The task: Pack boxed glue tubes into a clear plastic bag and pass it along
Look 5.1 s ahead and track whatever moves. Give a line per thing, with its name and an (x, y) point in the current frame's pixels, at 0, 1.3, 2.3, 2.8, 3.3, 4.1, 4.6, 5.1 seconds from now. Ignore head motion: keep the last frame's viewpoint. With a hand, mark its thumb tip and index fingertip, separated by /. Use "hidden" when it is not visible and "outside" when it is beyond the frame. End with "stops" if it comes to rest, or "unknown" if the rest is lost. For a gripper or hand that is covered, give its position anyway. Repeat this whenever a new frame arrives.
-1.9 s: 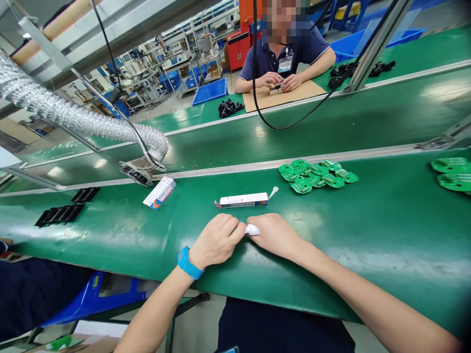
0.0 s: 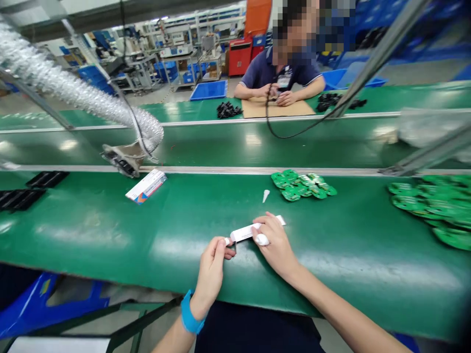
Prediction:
white glue tube: (263, 239) (265, 242) (304, 249) (303, 250) (303, 258) (264, 219) (275, 217) (273, 214)
open glue box: (252, 231) (253, 234) (274, 226) (278, 226) (262, 237) (226, 202) stops
left hand: (223, 238)/(232, 243) (226, 238)/(233, 243) (259, 233)/(263, 224) (265, 235)/(272, 219) (258, 216)/(270, 230) (225, 204)/(219, 198) (229, 207)/(224, 204) (229, 206)/(227, 204)
right hand: (254, 229)/(252, 233) (255, 233)/(254, 237) (285, 235)/(289, 243) (282, 235)/(289, 244) (281, 246)/(284, 251) (265, 221)/(267, 220) (265, 215)/(264, 217) (259, 211)/(259, 212)

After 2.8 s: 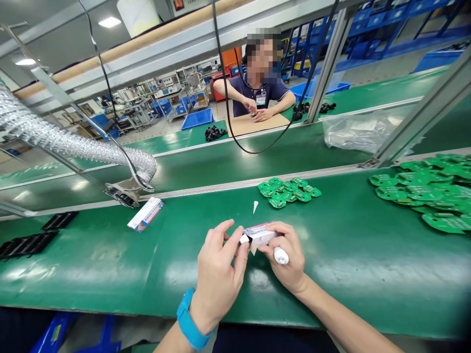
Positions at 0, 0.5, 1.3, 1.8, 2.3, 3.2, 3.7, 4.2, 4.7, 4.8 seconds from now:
white glue tube: (282, 256) (280, 264) (252, 231) (262, 228) (259, 224) (251, 220) (246, 220) (245, 219) stops
open glue box: (260, 235) (248, 249) (215, 220) (216, 221) (215, 221) (210, 219) (204, 220) stops
left hand: (242, 245)/(246, 229) (237, 229)/(255, 241) (212, 221)/(210, 216) (215, 224)/(213, 222) (216, 223)/(216, 222) (210, 221)/(212, 219) (205, 223)/(203, 223) (206, 224)/(200, 224) (206, 223)/(206, 224) (206, 224)/(207, 224)
right hand: (262, 244)/(269, 252) (259, 255)/(266, 259) (253, 233)/(255, 232) (252, 227)/(252, 229) (246, 224)/(248, 224) (244, 216)/(242, 215) (243, 216)/(240, 215) stops

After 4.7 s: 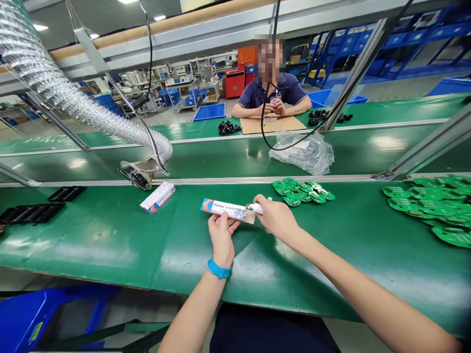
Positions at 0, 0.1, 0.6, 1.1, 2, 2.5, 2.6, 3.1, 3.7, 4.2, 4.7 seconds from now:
white glue tube: (261, 209) (260, 209) (258, 212) (259, 213) (260, 216) (261, 221) (262, 223) (265, 226) stops
open glue box: (224, 209) (225, 209) (223, 208) (222, 209) (225, 210) (233, 214) (236, 213) (236, 212) (233, 216) (230, 219) (231, 222)
left hand: (227, 210)/(224, 211) (227, 210)/(225, 211) (225, 210)/(221, 211) (225, 211)/(219, 212) (229, 213)/(221, 213) (236, 219)/(230, 218) (233, 222)/(229, 221) (247, 228)/(254, 215) (253, 229)/(254, 216) (254, 227)/(252, 217) (254, 229)/(252, 226)
right hand: (260, 209)/(256, 205) (260, 210)/(255, 206) (261, 212)/(255, 208) (255, 215)/(253, 210) (259, 221)/(252, 214) (263, 225)/(258, 218) (264, 225)/(259, 219) (268, 226)/(263, 219) (262, 225)/(260, 216) (261, 225)/(258, 213) (265, 225)/(256, 213)

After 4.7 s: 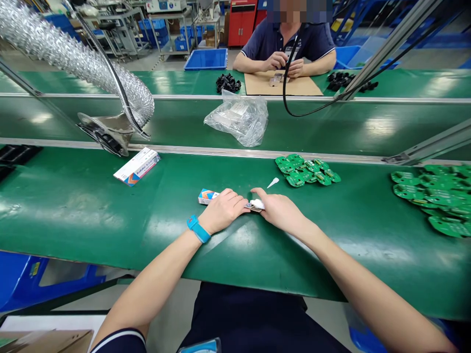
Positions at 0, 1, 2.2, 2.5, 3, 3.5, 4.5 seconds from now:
white glue tube: (263, 207) (268, 212) (267, 215) (266, 216) (266, 216) (265, 212) (258, 191)
open glue box: (224, 201) (225, 208) (226, 210) (226, 209) (225, 218) (228, 220) (226, 216)
left hand: (250, 211)/(248, 206) (252, 231)/(247, 203) (253, 224)/(254, 212) (253, 227)/(254, 212) (255, 226)/(250, 209) (252, 218)/(245, 198) (243, 202)/(238, 190)
right hand: (260, 206)/(253, 192) (267, 214)/(258, 196) (268, 215)/(261, 197) (267, 216)/(260, 198) (268, 217)/(261, 198) (266, 214)/(260, 195) (258, 193)/(256, 169)

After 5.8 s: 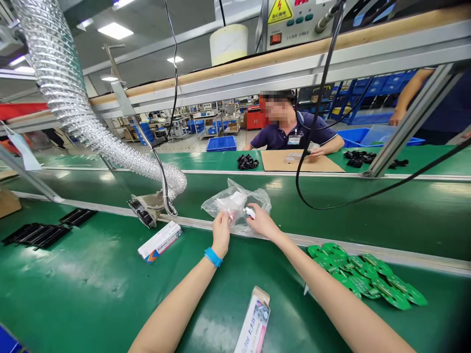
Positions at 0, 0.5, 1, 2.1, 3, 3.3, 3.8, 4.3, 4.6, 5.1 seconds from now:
white glue tube: (252, 214) (249, 220) (247, 225) (254, 226) (357, 320) outside outside outside outside outside
clear plastic bag: (237, 206) (239, 211) (240, 212) (229, 207) (231, 210) (231, 210) (231, 210) (231, 210) (219, 206) (220, 222)
left hand: (228, 213)/(233, 217) (237, 217)/(238, 215) (241, 223)/(243, 222) (213, 210)/(215, 213) (207, 221)/(208, 213) (255, 282)/(256, 287) (315, 283)/(298, 266) (188, 237)/(182, 235) (215, 217)/(204, 208) (210, 213)/(212, 215)
right hand: (250, 218)/(248, 205) (248, 226)/(246, 212) (247, 230)/(247, 218) (256, 230)/(253, 213) (319, 290)/(309, 267) (379, 343)/(364, 318) (364, 350)/(349, 322) (358, 345)/(354, 330) (361, 345)/(357, 325) (351, 343)/(354, 315)

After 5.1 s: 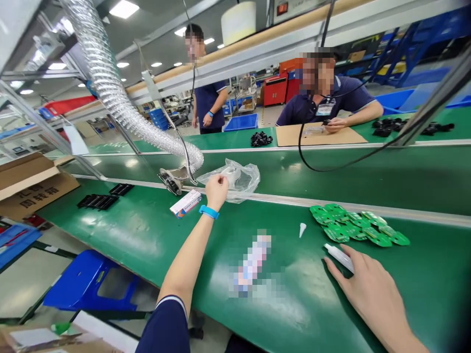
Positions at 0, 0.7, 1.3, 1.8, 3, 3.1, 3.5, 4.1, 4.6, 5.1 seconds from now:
white glue tube: (343, 260) (355, 268) (362, 269) (368, 271) (368, 271) (368, 271) (368, 271) (368, 271) (368, 271) hidden
open glue box: (252, 262) (252, 262) (252, 230) (244, 218) stops
clear plastic bag: (231, 180) (255, 204) (253, 199) (256, 199) (251, 201) stops
closed glue box: (184, 202) (184, 202) (184, 202) (180, 203) (298, 275) (310, 279) (329, 309) (338, 314) (350, 303) (335, 273)
left hand: (223, 178)/(225, 180) (228, 233)/(225, 222) (251, 246)/(248, 230) (205, 204)/(202, 202) (296, 298)/(292, 283) (297, 294)/(290, 271) (305, 299)/(302, 278) (304, 293)/(298, 282) (291, 285)/(287, 279) (298, 281)/(303, 284)
right hand: (327, 258)/(337, 246) (322, 257)/(326, 243) (276, 197)/(277, 187) (267, 197)/(264, 199) (291, 255)/(288, 254) (300, 258)/(299, 256) (302, 293)/(297, 276) (330, 301)/(323, 300) (342, 294)/(332, 299) (312, 271)/(311, 283)

